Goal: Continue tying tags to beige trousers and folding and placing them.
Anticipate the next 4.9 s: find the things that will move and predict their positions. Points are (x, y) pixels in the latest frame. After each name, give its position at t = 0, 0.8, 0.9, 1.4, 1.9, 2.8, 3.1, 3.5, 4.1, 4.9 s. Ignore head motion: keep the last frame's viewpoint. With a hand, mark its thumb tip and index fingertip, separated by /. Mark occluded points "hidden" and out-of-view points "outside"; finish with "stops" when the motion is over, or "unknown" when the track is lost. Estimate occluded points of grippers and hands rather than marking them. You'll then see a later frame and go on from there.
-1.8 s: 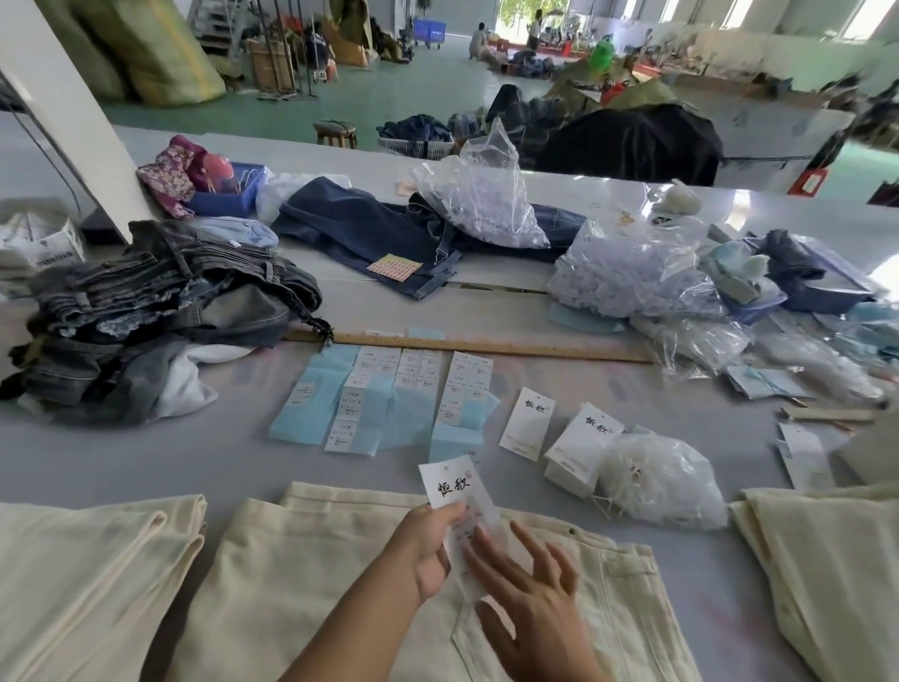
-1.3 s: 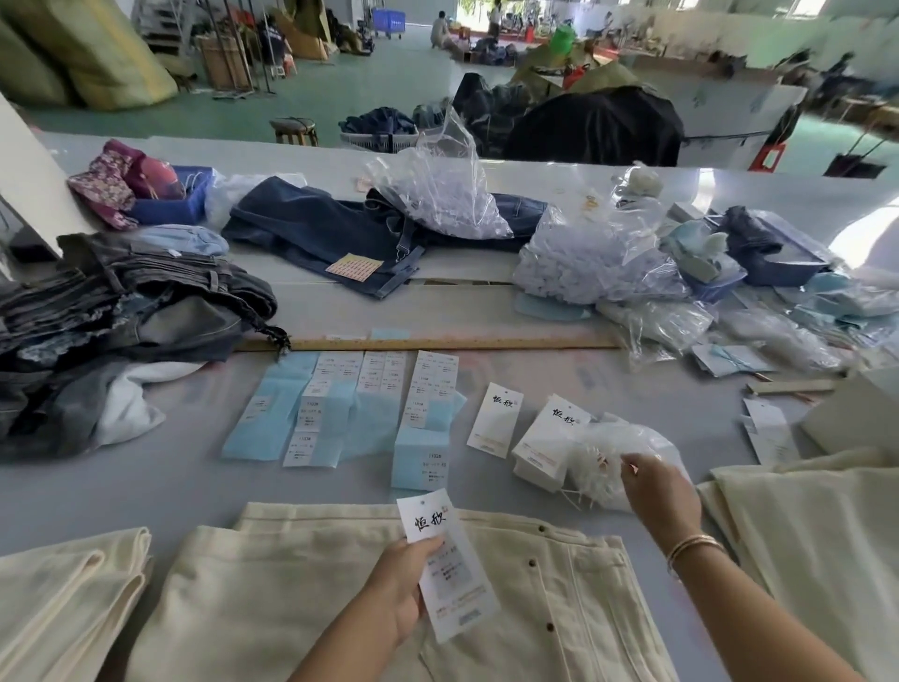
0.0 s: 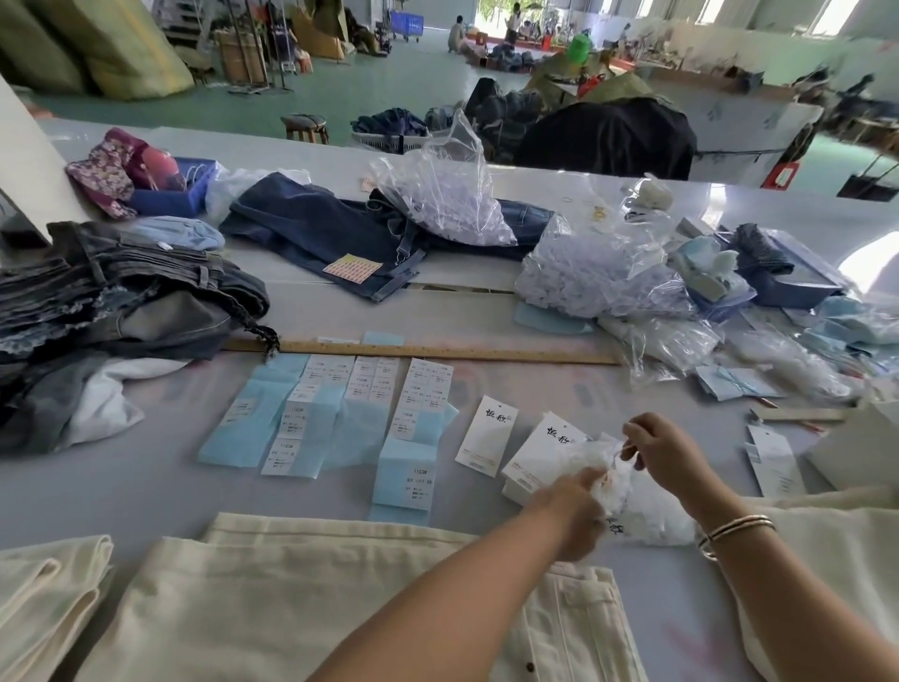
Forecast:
white hang tag: (612, 526) (467, 562) (418, 595) (359, 635) (345, 665) outside outside outside outside outside
small white sticker: hidden (466, 578) (422, 603) (365, 631) (348, 654) hidden hidden hidden hidden hidden
white tag string: (622, 450) (515, 451) (478, 476) (448, 509) (444, 537) (435, 599) (428, 611) (433, 615) (424, 615) (461, 621)
left hand: (600, 514)/(601, 483) (483, 536)/(499, 525) (439, 557)/(463, 524) (392, 574)/(414, 581) (386, 607)/(402, 609) (408, 627)/(408, 643) (416, 644)/(418, 669) (421, 657)/(418, 680) (427, 650)/(421, 670) (454, 654)/outside
right hand: (625, 428)/(621, 437) (519, 437)/(517, 448) (483, 453)/(483, 463) (449, 513)/(443, 525) (399, 598)/(380, 611) (425, 631)/(425, 586) (421, 651)/(414, 602) (424, 653)/(420, 610) (441, 666)/(421, 619) (462, 626)/(458, 640)

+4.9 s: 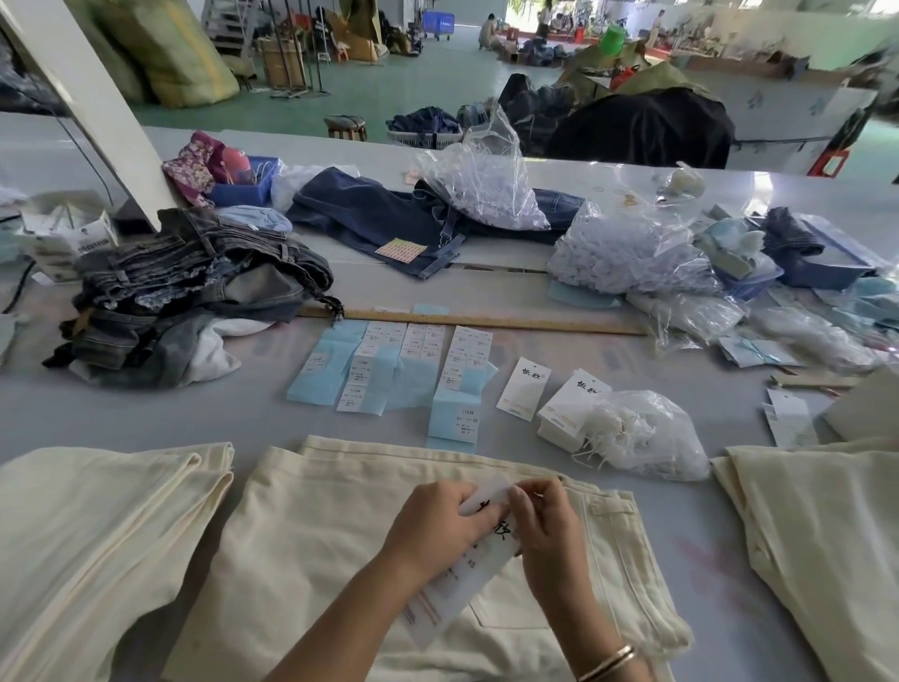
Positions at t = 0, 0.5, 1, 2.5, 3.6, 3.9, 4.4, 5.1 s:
white hang tag: (464, 565) (540, 586) (607, 595) (609, 567) (615, 563) (615, 563) (629, 545) (585, 538)
small white sticker: hidden (531, 594) (597, 614) hidden hidden hidden hidden hidden
white tag string: (511, 487) (578, 505) (597, 525) hidden (606, 493) (610, 491) (598, 463) (588, 467)
left hand: (508, 499)/(487, 524) (563, 517)/(550, 548) (603, 511)/(637, 542) (606, 502)/(602, 504) (605, 495)/(588, 493) (607, 480)/(594, 484) (598, 460)/(596, 460) (568, 464)/(573, 457)
right hand: (511, 492)/(510, 496) (585, 498)/(579, 498) (615, 511)/(602, 517) (602, 523)/(589, 510) (612, 510)/(635, 491) (607, 515)/(634, 482) (598, 469)/(591, 460) (592, 462)/(589, 468)

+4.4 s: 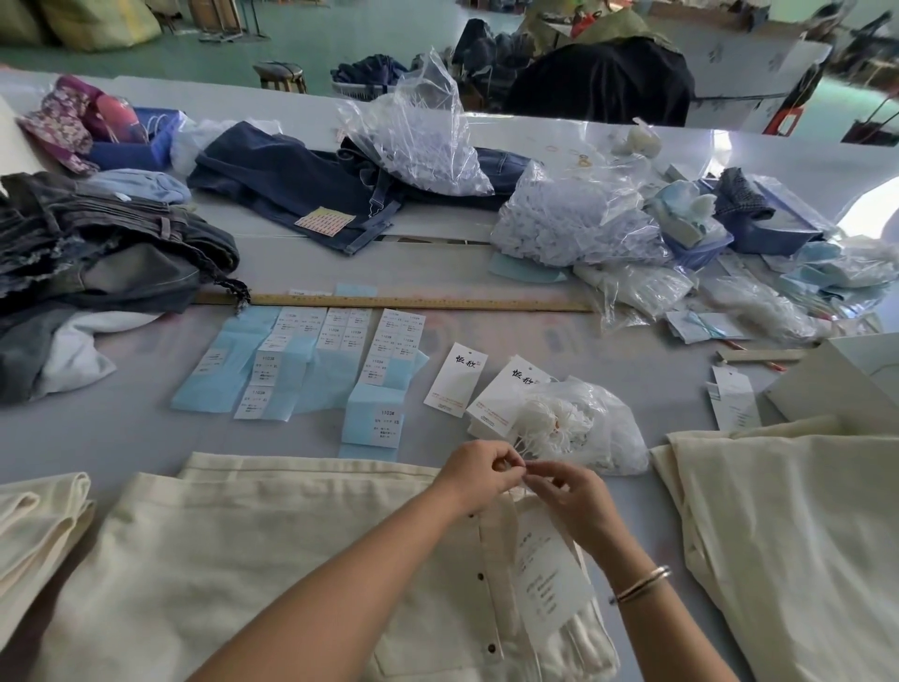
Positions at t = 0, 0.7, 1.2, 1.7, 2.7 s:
white hang tag: (548, 577) (498, 573) (479, 581) (476, 586) (476, 587)
white tag string: (524, 472) (510, 481) (489, 482) (481, 482) (491, 486)
left hand: (524, 468)/(523, 468) (488, 478)/(493, 471) (477, 467)/(490, 461) (477, 485)/(477, 476) (490, 487)/(490, 480)
right hand: (523, 480)/(515, 470) (516, 473)/(512, 481) (497, 483)/(490, 490) (485, 480)/(478, 484) (493, 490)/(484, 489)

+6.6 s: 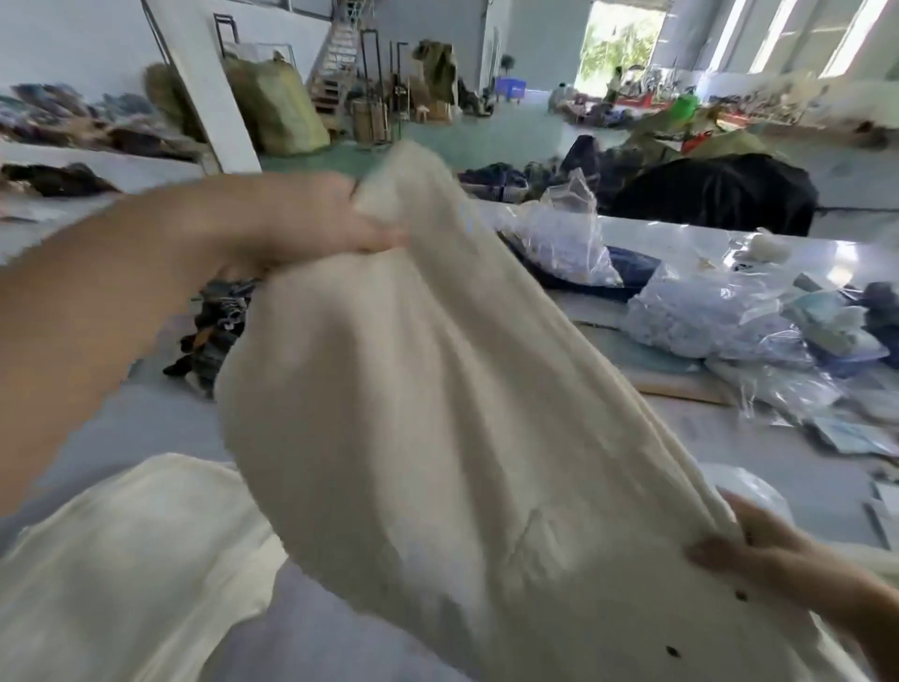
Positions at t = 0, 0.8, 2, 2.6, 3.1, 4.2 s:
beige trousers: (492, 464) (507, 602) (489, 621) (484, 627) (473, 626) (513, 619)
left hand: (408, 230)/(390, 243) (450, 596)/(425, 533) (523, 571)/(539, 556) (520, 578)/(543, 580) (525, 605)/(534, 572) (517, 580)/(522, 546)
right hand: (686, 555)/(659, 505) (681, 607)/(713, 592) (533, 579)/(548, 558) (560, 590)/(555, 582) (594, 584)/(580, 565) (742, 666)/(758, 652)

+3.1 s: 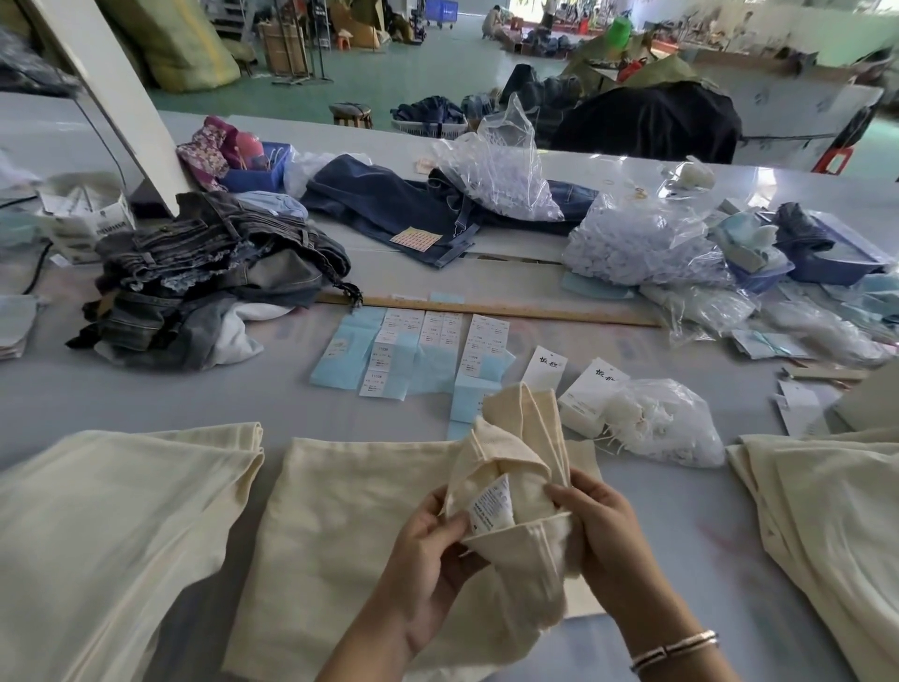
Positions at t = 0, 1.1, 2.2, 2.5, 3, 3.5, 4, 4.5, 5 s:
white hang tag: (593, 391) (593, 391) (594, 377) (590, 378) (519, 345) (362, 409) (339, 408) stops
beige trousers: (428, 548) (468, 546) (462, 528) stops
left hand: (478, 522)/(486, 493) (473, 505)/(477, 474) (473, 503)/(452, 441) (471, 501)/(452, 441) (478, 391)/(507, 410) (362, 400)/(370, 403) (338, 392)/(340, 383) (340, 391)/(349, 387) (339, 390)/(348, 383)
right hand: (540, 495)/(527, 480) (670, 545)/(683, 532) (592, 406)/(586, 411) (580, 399)/(586, 409) (521, 387)/(523, 389) (405, 393)/(396, 395) (349, 346)/(342, 346) (341, 353)/(344, 361) (336, 361)/(341, 350)

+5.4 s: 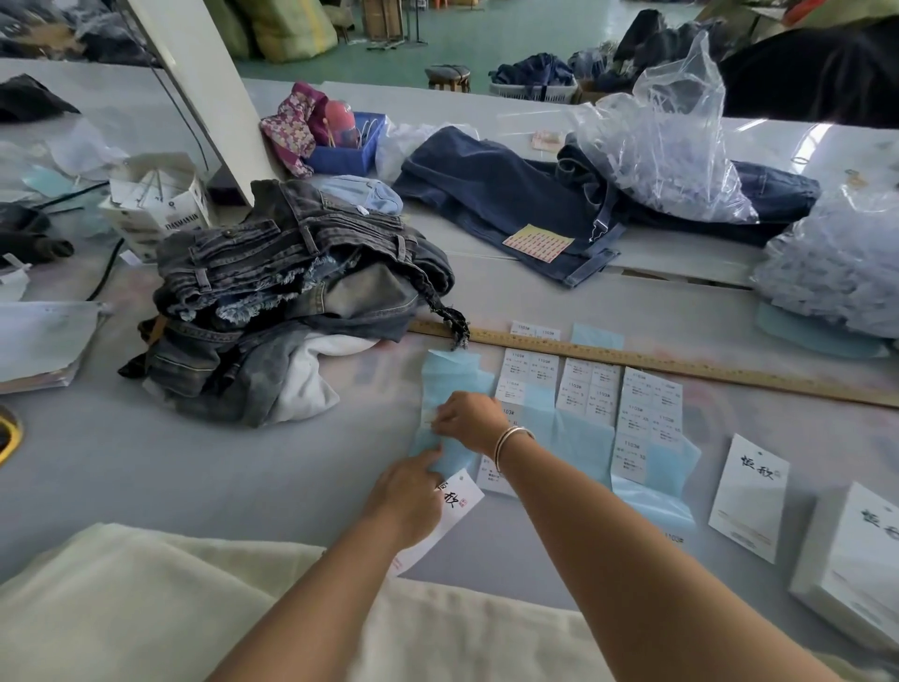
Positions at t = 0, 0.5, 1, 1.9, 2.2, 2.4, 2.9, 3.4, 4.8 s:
white hang tag: (437, 522) (439, 520) (415, 489) outside outside outside outside outside hidden
small white sticker: (437, 419) (452, 403) (524, 444) outside outside outside outside outside hidden
left hand: (435, 480)/(444, 460) (435, 481)/(437, 467) (434, 459)/(440, 460) (678, 679)/outside outside outside outside outside outside
right hand: (431, 422)/(434, 422) (450, 399)/(457, 400) (545, 432)/(535, 429) outside outside outside outside outside outside

